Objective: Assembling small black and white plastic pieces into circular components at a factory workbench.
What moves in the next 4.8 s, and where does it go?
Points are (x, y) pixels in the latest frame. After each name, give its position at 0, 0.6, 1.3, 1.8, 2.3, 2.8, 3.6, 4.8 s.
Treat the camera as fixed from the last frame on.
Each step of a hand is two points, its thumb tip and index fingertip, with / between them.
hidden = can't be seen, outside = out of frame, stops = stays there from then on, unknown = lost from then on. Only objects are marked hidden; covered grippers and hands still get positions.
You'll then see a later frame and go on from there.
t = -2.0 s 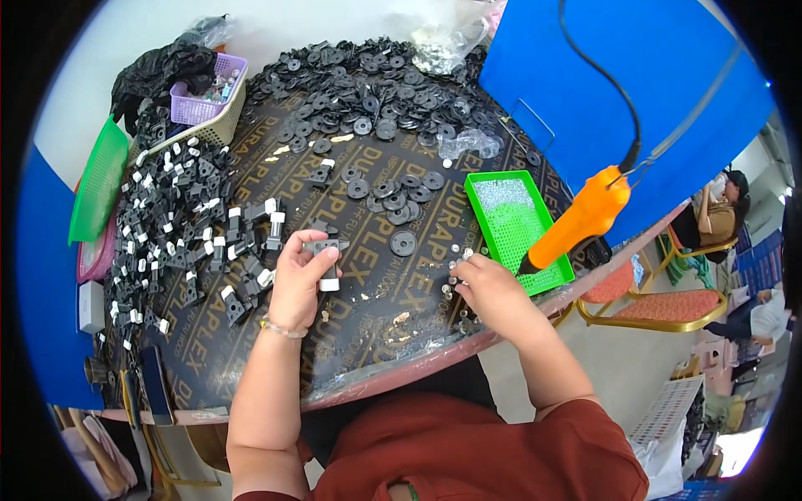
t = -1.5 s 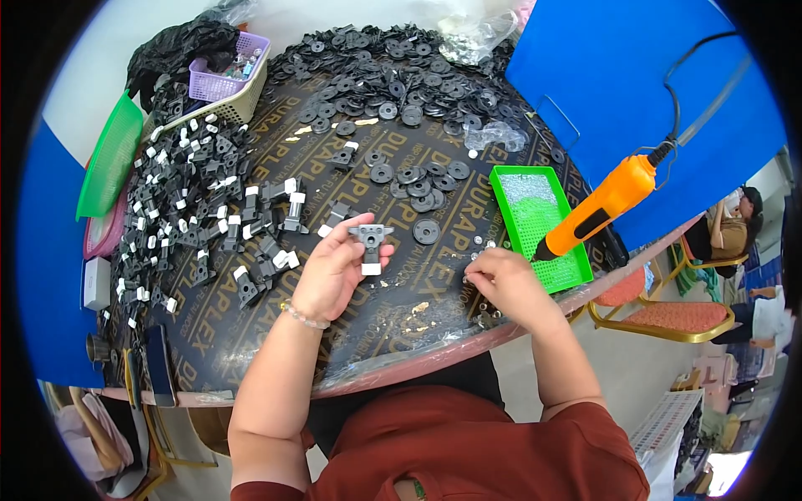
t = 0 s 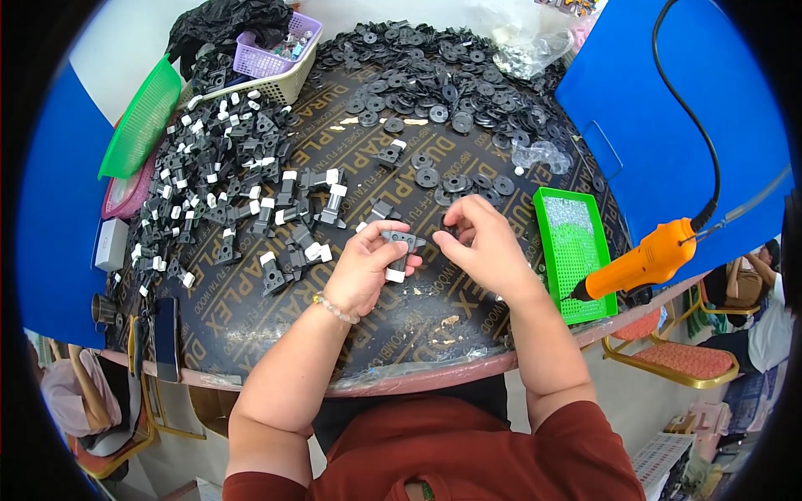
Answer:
black bracket with white tip: (399, 253) (406, 254) (416, 256) (415, 255) (416, 245) stops
black plastic disc: (447, 228) (423, 236) (415, 240) (416, 241) (417, 229) stops
black bracket with white tip: (333, 205) (333, 205) (333, 205) (333, 205) (335, 201) (349, 229) (410, 251) (422, 260)
left hand: (403, 245)/(407, 230) (393, 234)/(411, 224) (397, 237)/(414, 225) (393, 232)/(410, 221) (342, 227)/(337, 193) (321, 193)/(340, 201) (409, 249)/(416, 224) (422, 263)/(428, 234)
right hand: (440, 239)/(452, 224) (424, 257)/(425, 225) (412, 260)/(422, 225) (413, 259)/(422, 222) (441, 218)/(447, 198) (490, 238)/(491, 232) (499, 284)/(499, 286) (493, 271)/(493, 266)

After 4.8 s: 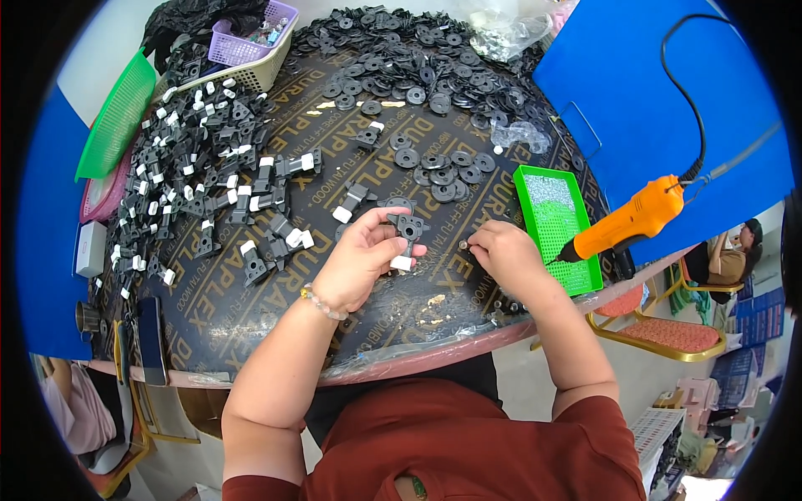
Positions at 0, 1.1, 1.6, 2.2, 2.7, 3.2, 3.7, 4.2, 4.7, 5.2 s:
black bracket with white tip: (405, 239) (399, 240) (378, 231) (378, 223) (373, 223) (369, 220) (385, 171) (364, 184) stops
black plastic disc: hidden hidden (448, 184) (381, 205) (373, 203) (369, 202) (388, 157) (364, 173) stops
black bracket with white tip: (352, 202) (352, 202) (352, 202) hidden hidden hidden (355, 198) (344, 176) (381, 213) (390, 222)
left hand: (405, 242)/(409, 214) (399, 230)/(405, 213) (386, 220)/(388, 206) (367, 205)/(382, 193) (365, 202)/(378, 188) (361, 199)/(374, 180) (356, 213)/(347, 181) (336, 191)/(340, 163) (387, 226)/(377, 185) (395, 232)/(391, 198)
right hand: (476, 249)/(476, 244) (459, 182)/(458, 176) (450, 194)/(455, 180) (404, 220)/(405, 209) (385, 224)/(377, 180) (385, 221)/(372, 182) (393, 165)/(389, 137) (419, 178)/(420, 157) (463, 237)/(464, 238) (419, 187)/(417, 181)

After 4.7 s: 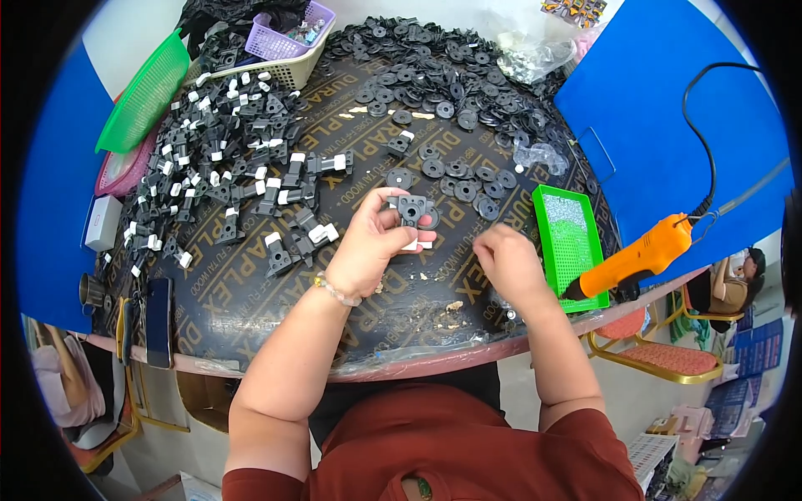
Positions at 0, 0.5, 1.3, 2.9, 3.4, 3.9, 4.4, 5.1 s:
black bracket with white tip: (411, 218) (418, 227) (396, 218) (410, 232) (411, 223) (410, 225) (420, 237) (392, 238)
black plastic disc: hidden hidden (472, 206) (455, 208) (445, 199) (419, 210) (423, 221) (390, 224)
left hand: (416, 231)/(408, 190) (423, 237)/(420, 204) (395, 205)/(399, 196) (412, 222)/(416, 208) (400, 209)/(410, 197) (398, 208)/(409, 195) (403, 219)/(414, 200) (361, 247)/(350, 223)
right hand: (483, 248)/(484, 249) (449, 196)/(447, 191) (470, 210)/(467, 199) (447, 224)/(438, 179) (442, 214)/(446, 185) (424, 233)/(426, 206) (419, 240)/(425, 198) (387, 245)/(386, 206)

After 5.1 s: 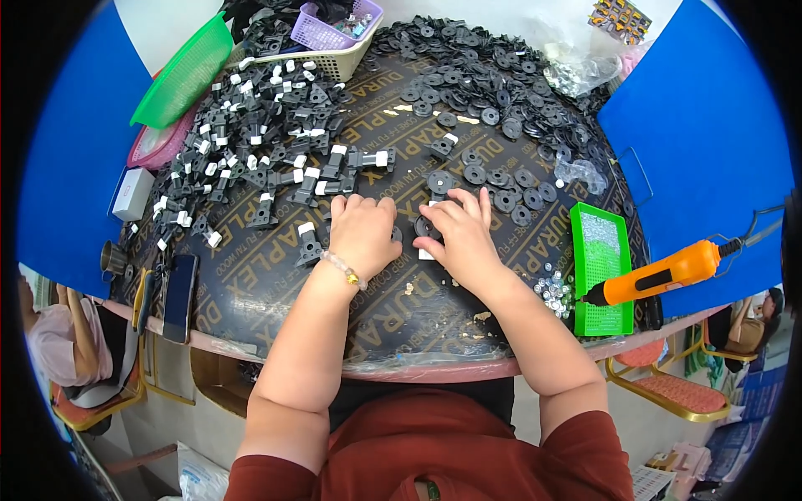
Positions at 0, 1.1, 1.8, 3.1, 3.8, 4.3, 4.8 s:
black plastic disc: (396, 234) (387, 303) (403, 310) stops
black bracket with white tip: hidden (346, 195) (456, 232) (456, 248) (437, 236) (439, 227) (439, 227)
small silver metal insert: hidden hidden hidden (459, 234) (446, 224) (438, 218) (436, 218)
left hand: (394, 246)/(385, 221) (354, 208)/(346, 198) (437, 243)/(452, 195) (464, 252)/(467, 223) (443, 225)/(448, 209) (423, 210)/(443, 200) (422, 210)/(441, 201)
right hand: (420, 247)/(424, 208) (403, 316)/(392, 300) (716, 341)/(706, 358) (470, 236)/(470, 234) (511, 238)/(510, 232) (512, 239)/(511, 222) (503, 237)/(504, 228)

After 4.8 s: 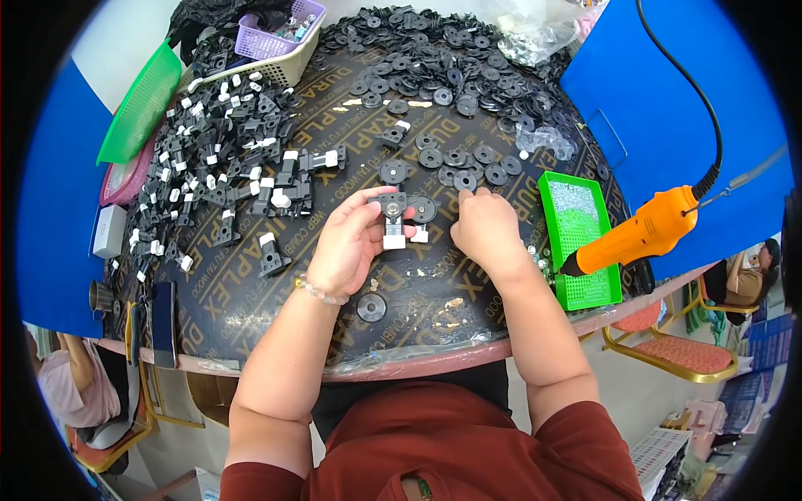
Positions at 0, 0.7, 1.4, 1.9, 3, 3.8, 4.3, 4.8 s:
black bracket with white tip: (393, 218) (391, 217) (403, 235) (377, 180) hidden hidden hidden (358, 195)
black plastic disc: (464, 209) (452, 205) (409, 219) (381, 162) hidden (357, 180) stops
black bracket with white tip: (318, 160) (318, 160) (318, 160) hidden (376, 181) (385, 210) (391, 213) (408, 226)
left hand: (375, 203)/(396, 190) (375, 202)/(394, 189) (388, 209)/(406, 200) (328, 175)/(339, 160) (361, 185)/(356, 153) (375, 212)/(381, 183) (383, 215)/(390, 185) (406, 231)/(413, 198)
right hand: (470, 218)/(471, 209) (450, 217)/(453, 205) (418, 239)/(412, 199) (387, 186)/(375, 145) (388, 195)/(384, 198) (526, 243)/(523, 241) (509, 252)/(510, 252) (426, 214)/(430, 213)

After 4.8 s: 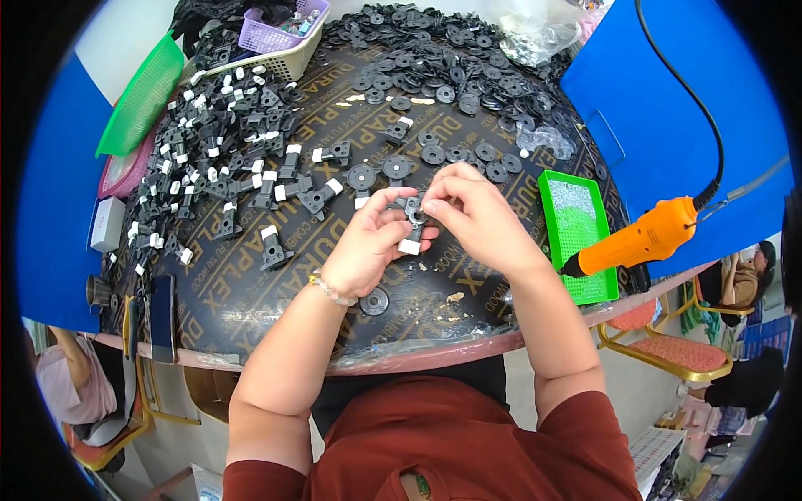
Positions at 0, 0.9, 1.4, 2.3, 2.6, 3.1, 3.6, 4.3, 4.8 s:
black bracket with white tip: (411, 222) (392, 207) (398, 213) (428, 193) hidden hidden hidden hidden hidden
black plastic disc: hidden (454, 184) (412, 190) (435, 177) hidden hidden hidden hidden hidden
black bracket with white tip: (321, 198) (321, 198) (321, 198) (317, 193) (316, 191) (313, 171) (362, 183) (390, 197) (384, 205)
small silver metal insert: (416, 205) (392, 198) hidden hidden hidden hidden hidden hidden hidden
left hand: (409, 226)/(416, 194) (383, 193)/(390, 180) (384, 193)/(395, 181) (355, 192)/(351, 159) (312, 205)/(308, 189) (312, 185)/(302, 175) (361, 184)/(356, 172) (403, 215)/(397, 177) (389, 204)/(384, 178)
right hand: (429, 209)/(433, 208) (458, 195)/(463, 171) (419, 208)/(423, 189) (431, 201)/(433, 144) (366, 228)/(341, 185) (375, 224)/(356, 186) (508, 268)/(506, 263) (432, 192)/(433, 180) (448, 204)/(442, 191)

